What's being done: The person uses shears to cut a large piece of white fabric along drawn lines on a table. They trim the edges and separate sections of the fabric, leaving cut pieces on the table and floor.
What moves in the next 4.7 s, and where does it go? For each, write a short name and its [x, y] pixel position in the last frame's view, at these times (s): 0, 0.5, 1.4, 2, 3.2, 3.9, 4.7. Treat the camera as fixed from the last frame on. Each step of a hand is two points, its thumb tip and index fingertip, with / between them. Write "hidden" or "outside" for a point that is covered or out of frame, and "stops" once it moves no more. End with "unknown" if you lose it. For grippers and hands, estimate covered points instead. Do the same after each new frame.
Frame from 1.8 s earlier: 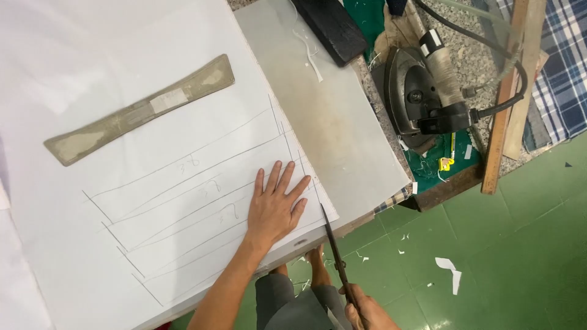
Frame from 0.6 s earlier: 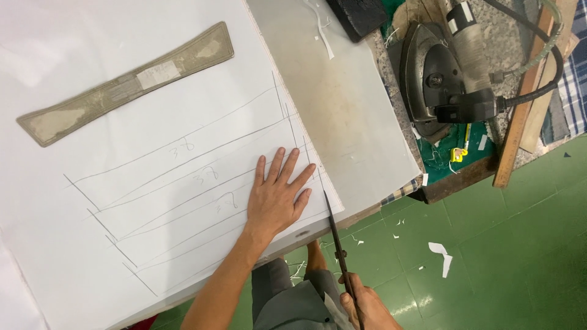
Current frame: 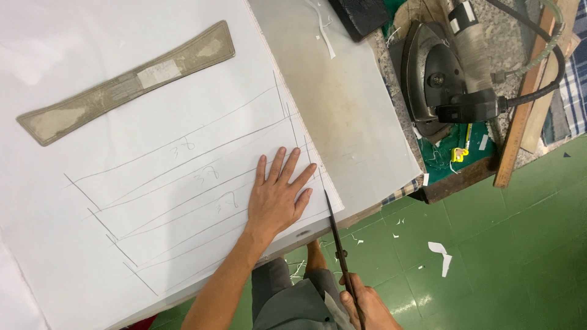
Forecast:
large black tailor's shears: [341, 255] [343, 250] [341, 220] [337, 204] [267, 296] [206, 320] [196, 316]
left hand: [310, 187]/[314, 164] [312, 188]/[308, 159] [308, 191]/[295, 156] [297, 195]/[279, 157] [123, 273]/[91, 254] [111, 276]/[83, 255] [113, 276]/[84, 254]
right hand: [341, 292]/[338, 290] [347, 286]/[341, 285] [348, 252]/[338, 249] [346, 234]/[347, 250] outside/[286, 324] outside outside

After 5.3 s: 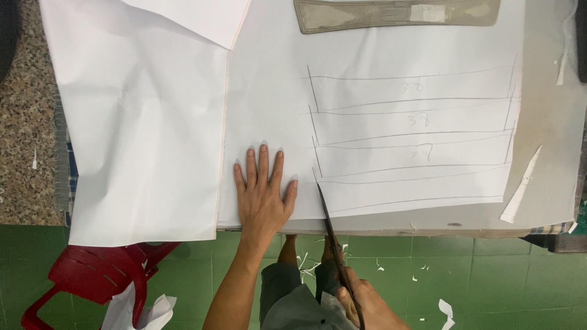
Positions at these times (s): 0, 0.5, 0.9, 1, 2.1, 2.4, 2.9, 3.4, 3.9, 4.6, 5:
large black tailor's shears: [337, 254] [336, 254] [336, 250] [338, 249] [539, 168] [571, 159] [547, 176] [528, 164] [525, 174] [516, 172] [519, 174]
left hand: [296, 181]/[281, 151] [296, 181]/[280, 151] [296, 182]/[281, 151] [293, 179]/[280, 150] [431, 185]/[398, 169] [563, 246]/[559, 236] [455, 212]/[427, 210] stops
right hand: [338, 289]/[329, 285] [337, 287]/[330, 289] [337, 282]/[330, 284] [337, 284]/[339, 290] [574, 196]/[555, 186] outside outside/[572, 185] [582, 170]/[566, 173] [576, 186]/[553, 182] [562, 185]/[545, 179] [565, 187]/[550, 182]

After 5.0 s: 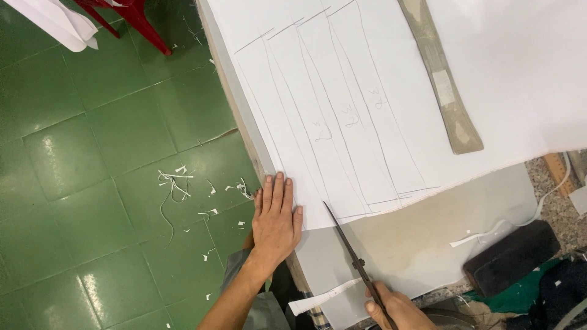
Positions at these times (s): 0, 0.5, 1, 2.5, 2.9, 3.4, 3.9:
large black tailor's shears: [359, 264] [356, 256] [345, 241] [336, 228] [336, 226] [333, 219] [333, 221]
left hand: [300, 207]/[290, 180] [299, 206]/[289, 178] [299, 206]/[289, 178] [284, 145]/[268, 113] [284, 147]/[270, 117] [283, 145]/[283, 120] [283, 146]/[283, 120]
right hand: [365, 299]/[363, 298] [366, 290]/[360, 289] [349, 277]/[348, 266] [338, 257]/[335, 256] [339, 256]/[334, 259] [334, 246]/[332, 245] [332, 251]/[334, 258]

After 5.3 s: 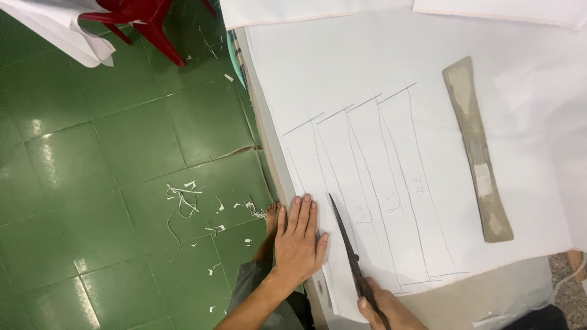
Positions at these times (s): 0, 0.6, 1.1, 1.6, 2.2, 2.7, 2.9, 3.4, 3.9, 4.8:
large black tailor's shears: [354, 259] [346, 242] [345, 242] [342, 233] [334, 209] [334, 213] [333, 214] [331, 203] [329, 193] [423, 218]
left hand: [327, 233]/[316, 203] [311, 158]/[309, 130] [311, 158]/[309, 130] [307, 157]/[306, 129] [307, 156]/[306, 128] [307, 156]/[306, 128] [307, 156]/[306, 128] [308, 157]/[302, 127] [308, 157]/[302, 127] [320, 275]/[330, 294]
right hand: [357, 298]/[354, 281] [348, 276]/[342, 263] [343, 273]/[345, 265] [341, 260]/[351, 252] [328, 234]/[326, 229] [326, 238]/[325, 243] [325, 240]/[326, 246] [322, 227]/[319, 235] [320, 219]/[322, 231] [417, 249]/[441, 228]

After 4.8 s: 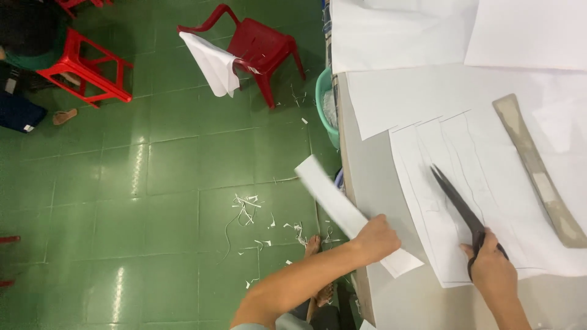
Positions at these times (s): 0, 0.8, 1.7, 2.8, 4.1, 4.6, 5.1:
large black tailor's shears: [471, 220] [460, 231] outside [390, 325] [390, 285] [384, 292] [386, 284]
white collar-shaped fabric piece: [349, 213] [396, 170] [377, 204] [376, 201] [376, 210] [380, 221] [379, 219]
left hand: [372, 240]/[379, 255] [401, 167]/[393, 135] [374, 245]/[378, 223] [375, 245]/[378, 223] [372, 230]/[372, 209] [378, 214]/[379, 187] [378, 213]/[378, 187]
right hand: [464, 247]/[488, 233] [441, 249]/[446, 258] outside outside [383, 309]/[378, 308] [377, 315]/[385, 314] [378, 303]/[371, 307]

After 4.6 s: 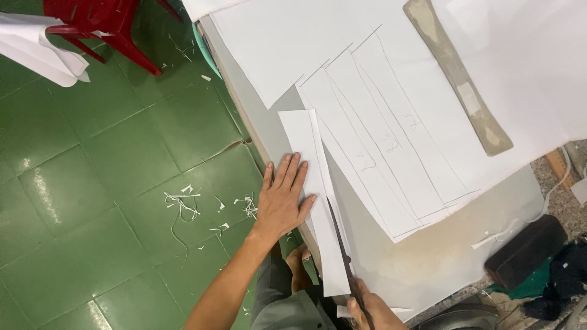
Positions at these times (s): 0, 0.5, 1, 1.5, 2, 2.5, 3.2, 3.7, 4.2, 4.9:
large black tailor's shears: [347, 260] [346, 259] [338, 231] [337, 240] [335, 244] [335, 243] [331, 219] [371, 233] [329, 176] [452, 206]
white collar-shaped fabric piece: [319, 202] [318, 200] [316, 200] [319, 230] [319, 232] [318, 232] [319, 233] [316, 197] [312, 203] [312, 174]
long thin white fabric strip: hidden hidden hidden hidden hidden hidden [339, 226] [347, 175] [347, 182] [347, 182]
left hand: [315, 193]/[306, 162] [314, 193]/[305, 161] [313, 191]/[306, 161] [307, 205]/[303, 184] [307, 189]/[303, 160] [306, 188]/[302, 160] [308, 189]/[303, 161] [317, 165]/[302, 124] [301, 176]/[293, 142] [319, 179]/[300, 125]
right hand: [346, 294]/[353, 277] [344, 292]/[339, 285] [332, 262]/[333, 270] [338, 274]/[335, 265] [334, 278]/[329, 264] [332, 276]/[333, 272] [329, 253]/[330, 251] [363, 267]/[362, 268] [332, 210]/[335, 220] [412, 225]/[423, 226]

